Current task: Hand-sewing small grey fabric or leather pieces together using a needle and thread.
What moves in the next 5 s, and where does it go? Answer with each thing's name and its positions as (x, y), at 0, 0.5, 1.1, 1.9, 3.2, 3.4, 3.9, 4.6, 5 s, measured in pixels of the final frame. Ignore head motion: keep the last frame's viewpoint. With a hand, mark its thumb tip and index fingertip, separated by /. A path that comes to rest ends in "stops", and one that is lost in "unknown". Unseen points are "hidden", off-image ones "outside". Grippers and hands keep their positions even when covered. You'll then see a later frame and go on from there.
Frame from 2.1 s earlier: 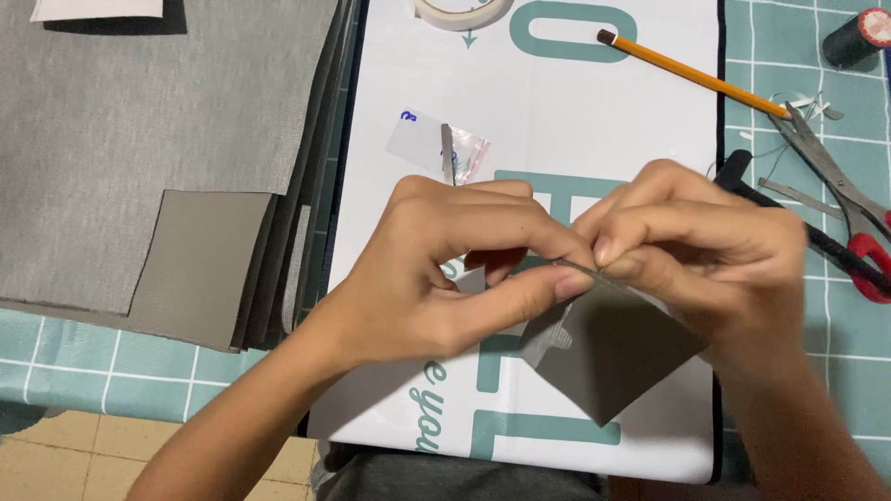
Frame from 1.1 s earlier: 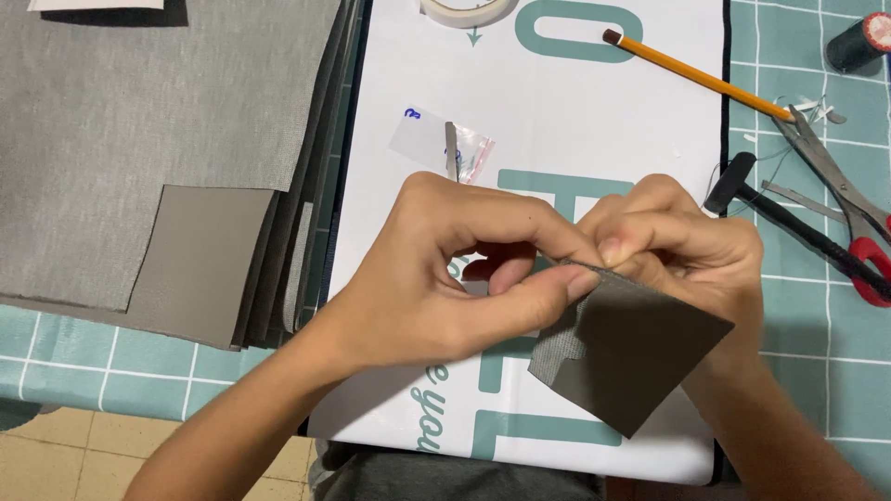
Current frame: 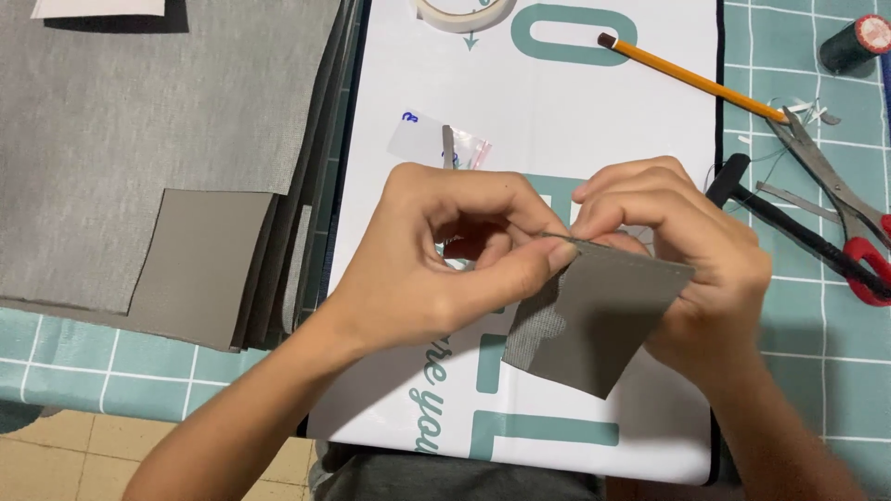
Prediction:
small grey leather card holder: (596, 317) (588, 325) (559, 289) (545, 280) (531, 186) (523, 179) (526, 191) (573, 244) (567, 249)
needle with dark thread: hidden (589, 267) (565, 226) hidden hidden hidden hidden (567, 340) (569, 348)
left hand: (571, 245)/(561, 265) (572, 258)/(560, 277) (554, 229)/(558, 245) (552, 219)/(545, 239) (499, 147)/(501, 167) (488, 137)/(492, 161) (494, 150)/(497, 171) (548, 178)/(554, 199) (560, 196)/(561, 192)
right hand: (579, 230)/(583, 238) (573, 243)/(584, 248) (581, 202)/(580, 217) (597, 228)/(569, 235) unknown

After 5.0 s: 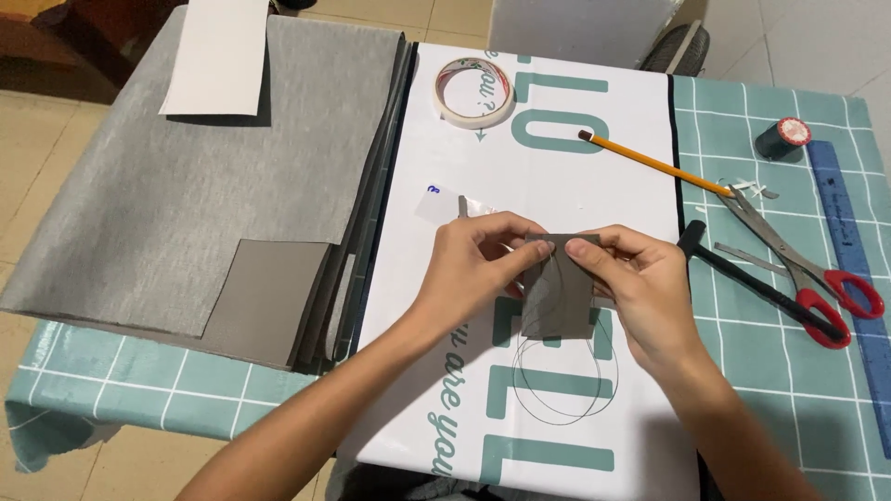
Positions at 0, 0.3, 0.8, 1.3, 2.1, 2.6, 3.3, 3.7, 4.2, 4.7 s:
small grey leather card holder: (558, 288) (556, 269) (570, 255) (576, 297) (567, 173) (536, 195) (547, 202) stops
needle with dark thread: (564, 373) (560, 353) (583, 341) (634, 364) (610, 321) (610, 296) (606, 310) (609, 316) (601, 320) (600, 326)
left hand: (549, 246)/(551, 243) (538, 233)/(536, 230) (534, 231)/(527, 228) (539, 246)/(546, 253) (537, 227)/(515, 169) (560, 257)/(559, 247) (564, 261)/(569, 240) (563, 263)/(569, 238) (561, 262)/(564, 239) (556, 257)/(560, 238)
right hand: (572, 244)/(570, 251) (624, 221)/(597, 196) (651, 199)/(638, 204) (596, 274)/(588, 283) (621, 261)/(620, 257) (626, 243)/(625, 264) (614, 267)/(614, 260) (622, 260)/(619, 256) (609, 256)/(611, 259) (602, 252)/(595, 262)

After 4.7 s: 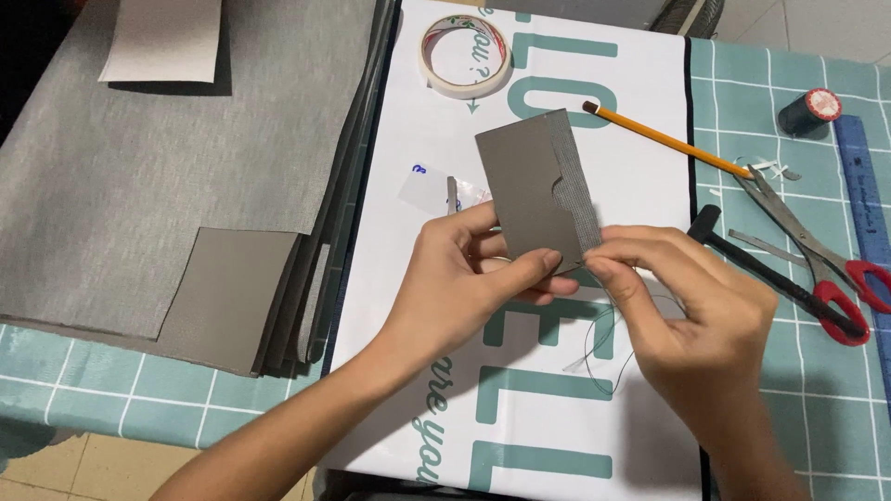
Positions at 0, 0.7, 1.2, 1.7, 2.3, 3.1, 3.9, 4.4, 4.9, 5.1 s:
small grey leather card holder: (537, 192) (545, 187) (553, 187) (542, 193) (564, 234) (562, 237) (548, 313) (545, 302) stops
needle with dark thread: (601, 334) (601, 337) (579, 334) (608, 335) (614, 328) (617, 238) (599, 279) (608, 291) (579, 268) (583, 276)
left hand: (554, 255)/(559, 231) (559, 261)/(519, 276) (558, 262)/(498, 278) (584, 286)/(477, 103) (522, 296)/(588, 213) (552, 248)/(558, 241) (570, 275)/(467, 293) (561, 265)/(464, 287) stops
right hand: (607, 250)/(598, 260) (593, 254)/(589, 261) (591, 251)/(577, 258) (596, 261)/(595, 247) (624, 296)/(608, 237) (619, 262)/(632, 196) (585, 270)/(587, 267) (597, 262)/(604, 243) (593, 257)/(576, 281) (573, 257)/(577, 257)

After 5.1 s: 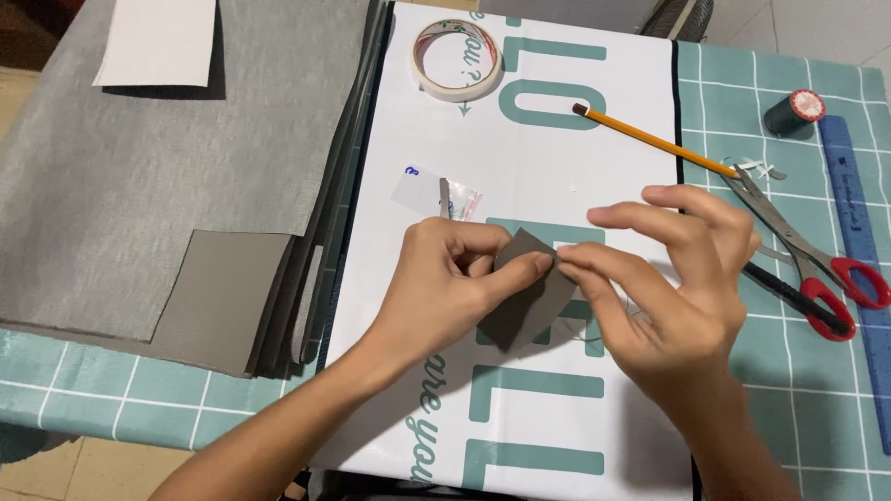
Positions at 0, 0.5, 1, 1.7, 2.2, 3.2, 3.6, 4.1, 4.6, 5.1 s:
small grey leather card holder: (529, 298) (532, 264) (534, 287) (526, 282) (526, 261) (489, 200) (527, 240) (535, 246) (528, 251) (539, 257)
needle with dark thread: (571, 271) (573, 281) (596, 255) (567, 256) (527, 292) (577, 267) (597, 257) (590, 275) (618, 246) (614, 266)
left hand: (544, 257)/(459, 287) (558, 266)/(563, 252) (561, 266)/(537, 282) (551, 261)/(546, 268) (538, 234)/(506, 261) (502, 192)/(496, 186) (553, 273)/(565, 272) (553, 274)/(578, 290) (558, 282)/(578, 284) (561, 272)/(580, 289)
right hand: (561, 252)/(565, 252) (574, 259)/(564, 269) (592, 309)/(558, 315) (586, 254)/(556, 274) (523, 354)/(524, 369) unknown

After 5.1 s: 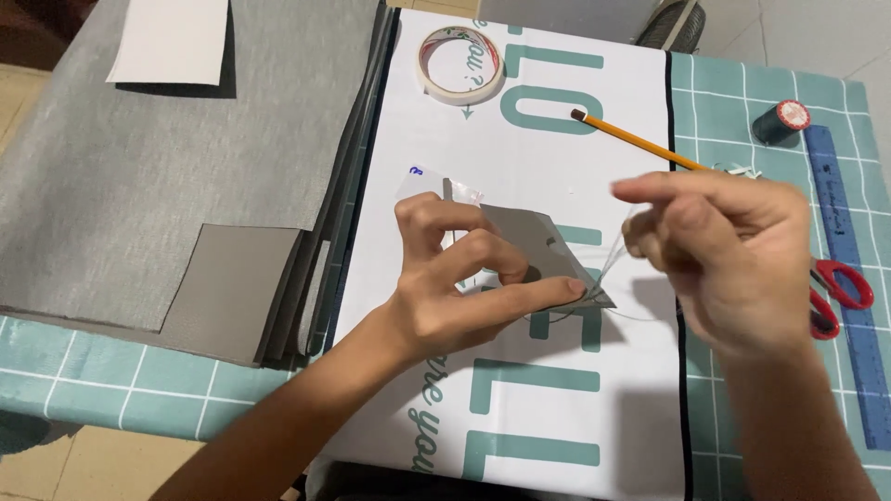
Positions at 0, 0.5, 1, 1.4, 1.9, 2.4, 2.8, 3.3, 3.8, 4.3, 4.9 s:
small grey leather card holder: (543, 253) (535, 249) (535, 258) (559, 239) (579, 257) (565, 262) (540, 260) (554, 269) (567, 277) (565, 258) (583, 242)
needle with dark thread: (613, 264) (628, 274) (611, 266) (589, 232) (596, 230) (588, 252) (593, 275) (619, 298) (579, 273) (594, 267) (580, 240)
left hand: (563, 268)/(581, 284) (552, 257)/(574, 279) (562, 278)/(568, 263) (546, 243)/(550, 230) (558, 263)/(564, 245) (566, 278)/(564, 259) (562, 292)/(581, 287) (578, 297)/(590, 302) (546, 280)/(567, 272) (579, 299)/(577, 261) (564, 280)/(560, 270)
right hand: (665, 207)/(645, 187) (684, 235)/(655, 180) (729, 175)/(735, 80) (608, 283)/(608, 259) (579, 289)/(580, 287) (582, 314)/(585, 312) (617, 304)/(625, 279) (708, 200)/(678, 230) (655, 347)/(624, 164) (633, 257)/(597, 253) (603, 249)/(661, 165)

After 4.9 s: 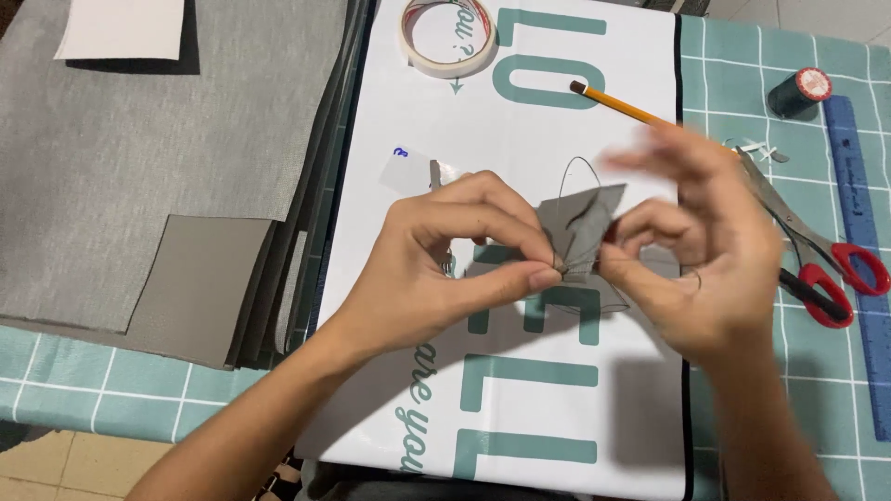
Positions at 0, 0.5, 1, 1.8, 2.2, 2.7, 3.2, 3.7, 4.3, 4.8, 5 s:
small grey leather card holder: (578, 230) (540, 296) (577, 297) (634, 201) (659, 197) (612, 221) (511, 280) (521, 282) (539, 282) (543, 283) (531, 287)
needle with dark thread: (574, 230) (556, 301) (552, 295) (511, 174) (512, 189) (497, 183) (537, 234) (526, 225) (544, 244) (535, 245) (549, 252)
left hand: (555, 274)/(551, 263) (543, 265)/(541, 258) (506, 287)/(506, 301) (483, 227)/(525, 135) (503, 228)/(511, 122) (523, 227)/(498, 124) (550, 258)/(563, 185) (542, 244)/(541, 180) (532, 240)/(545, 186) (535, 239)/(536, 200) (539, 239)/(539, 201)
right hand: (600, 236)/(666, 142) (566, 276)/(569, 250) (603, 313)/(595, 295) (603, 249)/(573, 283) (586, 247)/(559, 269) (545, 279)/(533, 270) (556, 274)/(543, 253) (547, 272)/(546, 264) (568, 248)/(563, 245) (588, 242)/(558, 239) (565, 250)/(553, 230)

